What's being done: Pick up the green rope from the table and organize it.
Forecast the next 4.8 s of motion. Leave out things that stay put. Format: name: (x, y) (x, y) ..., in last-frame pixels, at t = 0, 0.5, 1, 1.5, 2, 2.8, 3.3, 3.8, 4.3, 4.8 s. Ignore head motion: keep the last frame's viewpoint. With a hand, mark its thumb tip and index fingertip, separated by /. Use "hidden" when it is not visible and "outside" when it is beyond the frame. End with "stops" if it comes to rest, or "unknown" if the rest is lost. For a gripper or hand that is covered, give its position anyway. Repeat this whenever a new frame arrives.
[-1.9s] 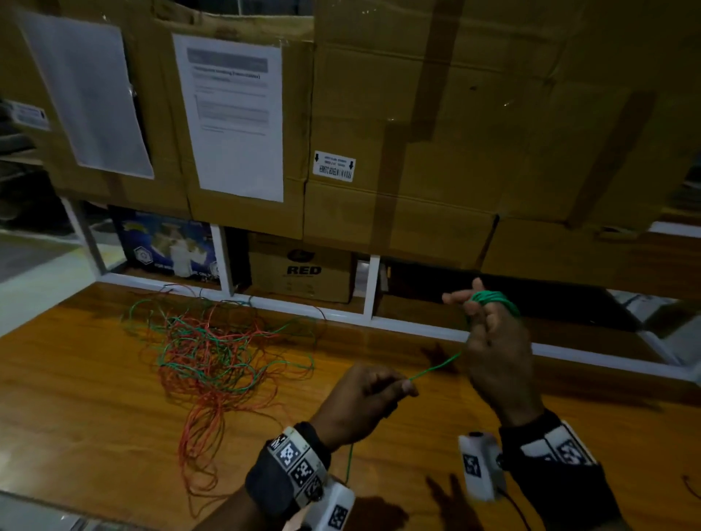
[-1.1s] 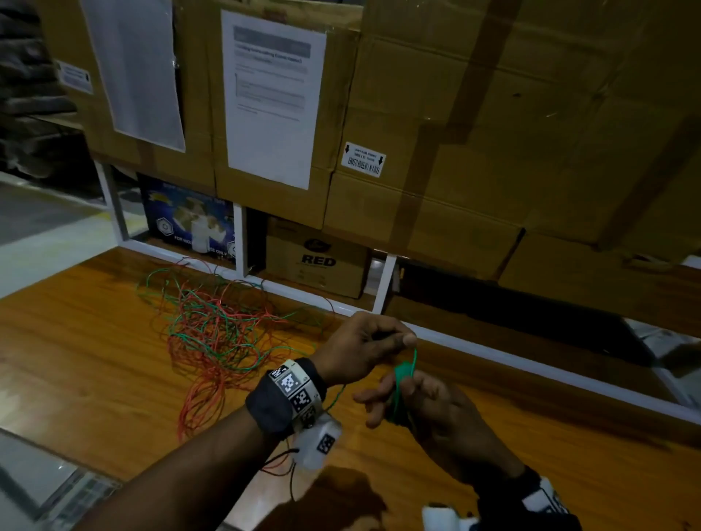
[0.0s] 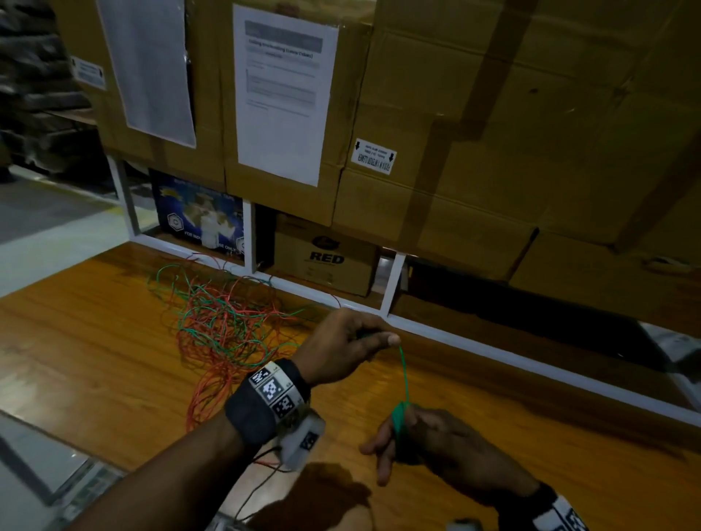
green rope: (401, 418) (479, 316) (444, 370) (420, 357) (477, 322) (413, 358) (535, 296) (419, 394) (455, 339) (441, 374)
left hand: (394, 333)/(390, 348) (415, 374)/(423, 381) (392, 356)/(375, 372) (395, 336)/(397, 355) (399, 371)/(397, 381) (408, 312)/(411, 321) (413, 378)/(421, 390) (390, 340)/(382, 359) (415, 363)/(428, 381) (407, 379)/(411, 382)
right hand: (398, 400)/(374, 437) (518, 294)/(493, 288) (424, 375)/(422, 408) (417, 356)/(388, 358) (450, 330)/(440, 333) (415, 352)/(391, 364) (540, 285)/(510, 278) (398, 400)/(400, 441) (496, 307)/(473, 311) (432, 376)/(428, 408)

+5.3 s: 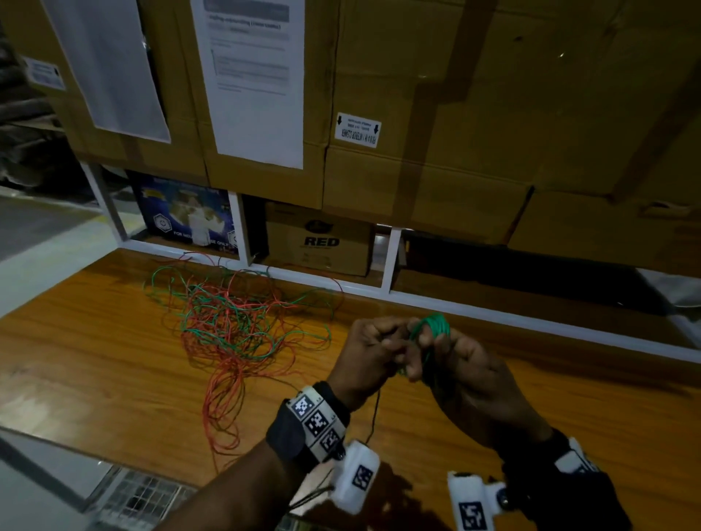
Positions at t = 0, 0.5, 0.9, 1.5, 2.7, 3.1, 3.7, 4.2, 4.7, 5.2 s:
green rope: (433, 330) (518, 292) (407, 389) (466, 304) (483, 320) (423, 392) (455, 399) (438, 392) (448, 418) (575, 483)
left hand: (415, 326)/(426, 344) (414, 366)/(420, 370) (390, 336)/(386, 355) (422, 353)/(437, 357) (431, 393)/(439, 402) (409, 377)/(406, 372) (440, 396)/(454, 369) (422, 366)/(432, 352) (431, 390)/(444, 377) (561, 445)/(579, 439)
right hand: (443, 327)/(415, 343) (495, 286)/(474, 300) (394, 396)/(389, 415) (498, 280)/(477, 279) (491, 308)/(463, 317) (419, 401)/(412, 430) (458, 391)/(452, 418) (456, 392)/(455, 368) (459, 415)/(462, 390) (598, 471)/(587, 438)

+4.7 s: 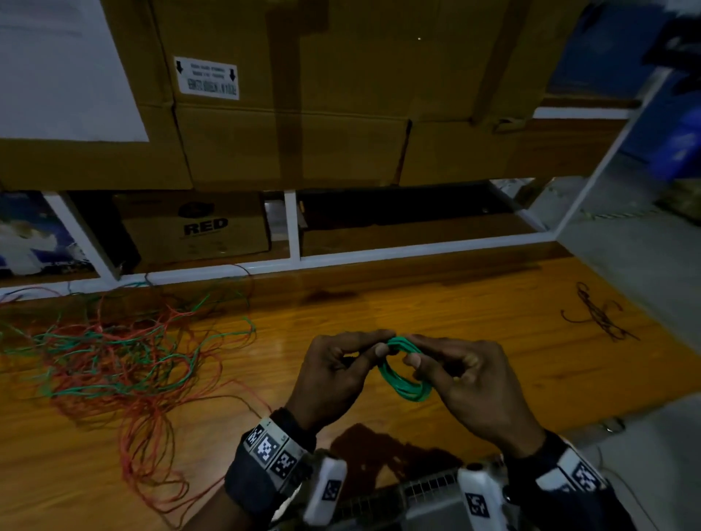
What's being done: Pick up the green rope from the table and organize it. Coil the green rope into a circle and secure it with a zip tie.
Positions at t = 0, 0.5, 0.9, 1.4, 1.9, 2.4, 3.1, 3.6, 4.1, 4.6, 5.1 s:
green rope: (404, 368) (511, 375) (607, 348) (586, 329) (578, 339) (568, 341) (572, 340) (573, 338) (537, 326) (532, 306) (547, 299)
black zip tie: hidden hidden hidden (631, 319) (620, 322) (629, 321) (617, 326) (639, 330) (615, 312) (552, 320) (528, 299)
left hand: (381, 348)/(389, 332) (493, 350)/(503, 338) (588, 332)/(589, 323) (569, 315)/(577, 313) (564, 326)/(566, 323) (555, 328)/(557, 326) (555, 327)/(563, 324) (556, 324)/(568, 321) (525, 316)/(518, 309) (517, 306)/(510, 295) (529, 304)/(532, 291)
right hand: (414, 362)/(409, 337) (527, 360)/(511, 336) (615, 332)/(599, 323) (649, 330)/(651, 330) (634, 342)/(629, 343) (628, 330)/(631, 332) (627, 331)/(624, 329) (655, 333)/(656, 338) (614, 312)/(612, 313) (544, 314)/(543, 317) (552, 293)/(519, 303)

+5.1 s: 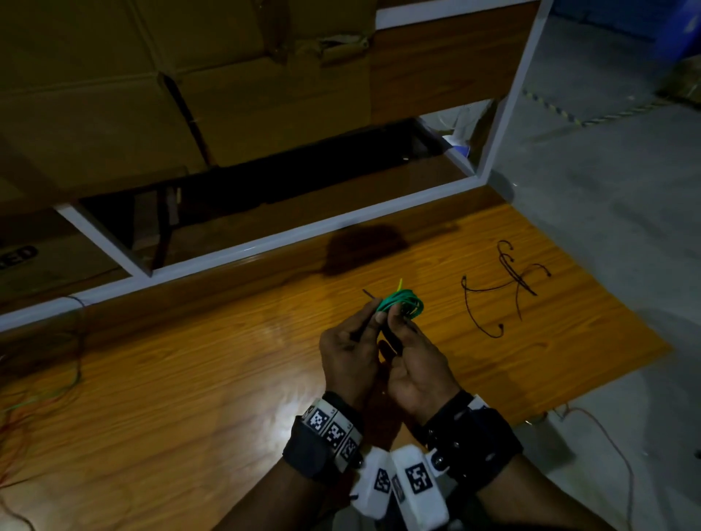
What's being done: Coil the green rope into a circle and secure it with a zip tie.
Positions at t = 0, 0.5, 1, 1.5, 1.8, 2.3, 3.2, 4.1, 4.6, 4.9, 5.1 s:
green rope: (400, 305) (388, 308) (379, 319) (342, 351) (323, 364) (301, 369) (319, 385) (357, 395) (439, 380) (525, 361) (595, 327)
black zip tie: (379, 307) (369, 306) (366, 320) (346, 318) (328, 320) (313, 332) (329, 348) (370, 331) (431, 320) (514, 306) (591, 294)
left hand: (378, 315)/(378, 299) (367, 311)/(341, 284) (358, 313)/(354, 295) (341, 326)/(343, 307) (327, 332)/(333, 314) (304, 346)/(317, 317) (324, 353)/(344, 323) (358, 345)/(371, 333) (416, 343)/(429, 340) (487, 331)/(499, 329) (523, 310)/(513, 292)
right hand: (391, 305)/(379, 308) (381, 342)/(390, 317) (390, 351)/(395, 339) (367, 332)/(371, 317) (349, 326)/(354, 312) (334, 340)/(336, 320) (354, 324)/(353, 330) (412, 286)/(405, 297) (452, 380)/(458, 363) (527, 375)/(529, 356) (596, 336)/(595, 329)

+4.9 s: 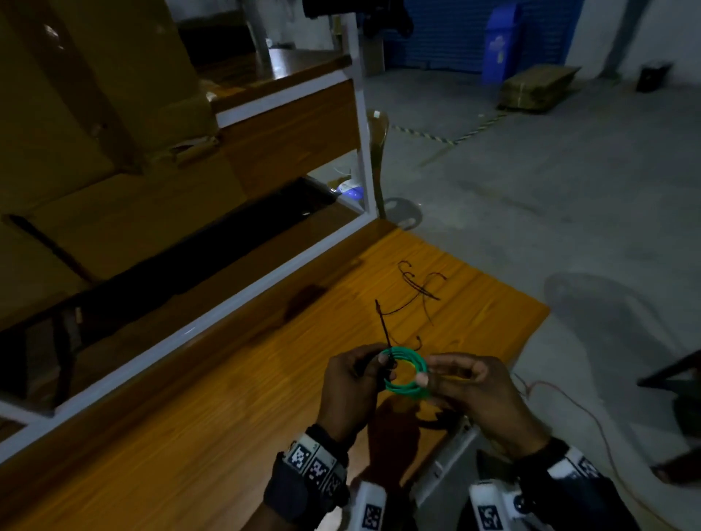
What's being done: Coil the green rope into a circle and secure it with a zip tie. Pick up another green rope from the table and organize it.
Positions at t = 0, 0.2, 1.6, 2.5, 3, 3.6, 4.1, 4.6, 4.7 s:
green rope: (403, 371) (457, 320) (479, 328) hidden hidden hidden hidden hidden hidden
black zip tie: (383, 326) (447, 293) (467, 307) hidden hidden hidden hidden hidden hidden
left hand: (385, 352)/(394, 347) (408, 323)/(401, 309) outside/(299, 529) outside outside outside outside outside outside
right hand: (422, 381)/(423, 362) (470, 324)/(473, 317) (348, 464)/(357, 476) outside outside outside outside outside outside

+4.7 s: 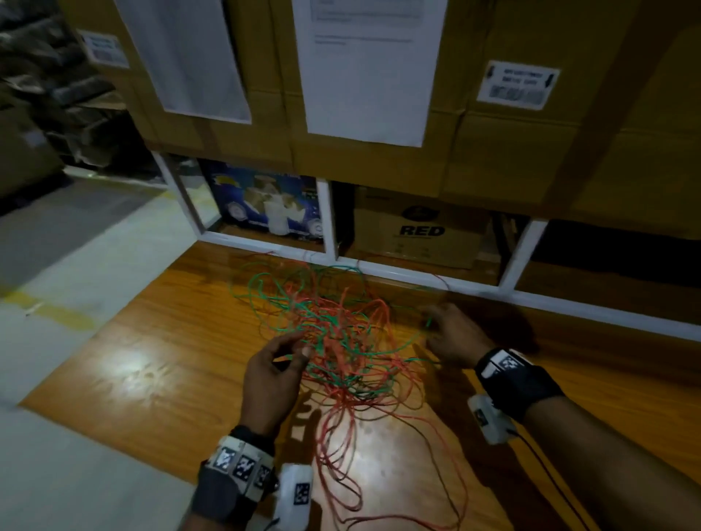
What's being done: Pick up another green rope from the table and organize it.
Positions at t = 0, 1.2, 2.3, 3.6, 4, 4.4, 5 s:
green rope: (378, 357) (346, 367) (387, 367) (456, 416) (478, 375) (470, 409) (454, 373)
tangle of red and green ropes: (342, 350) (318, 345) (319, 343) (358, 350) stops
left hand: (309, 348)/(305, 335) (280, 342)/(276, 329) (290, 361)/(272, 330) (448, 393)/(446, 396) (401, 363)/(399, 368) (417, 378)/(406, 386) (371, 370)/(377, 370)
right hand: (425, 341)/(418, 312) (365, 364)/(371, 350) (430, 387)/(429, 355) (494, 430)/(503, 387) (638, 400)/(617, 417) (549, 458)/(573, 406) (594, 387)/(585, 416)

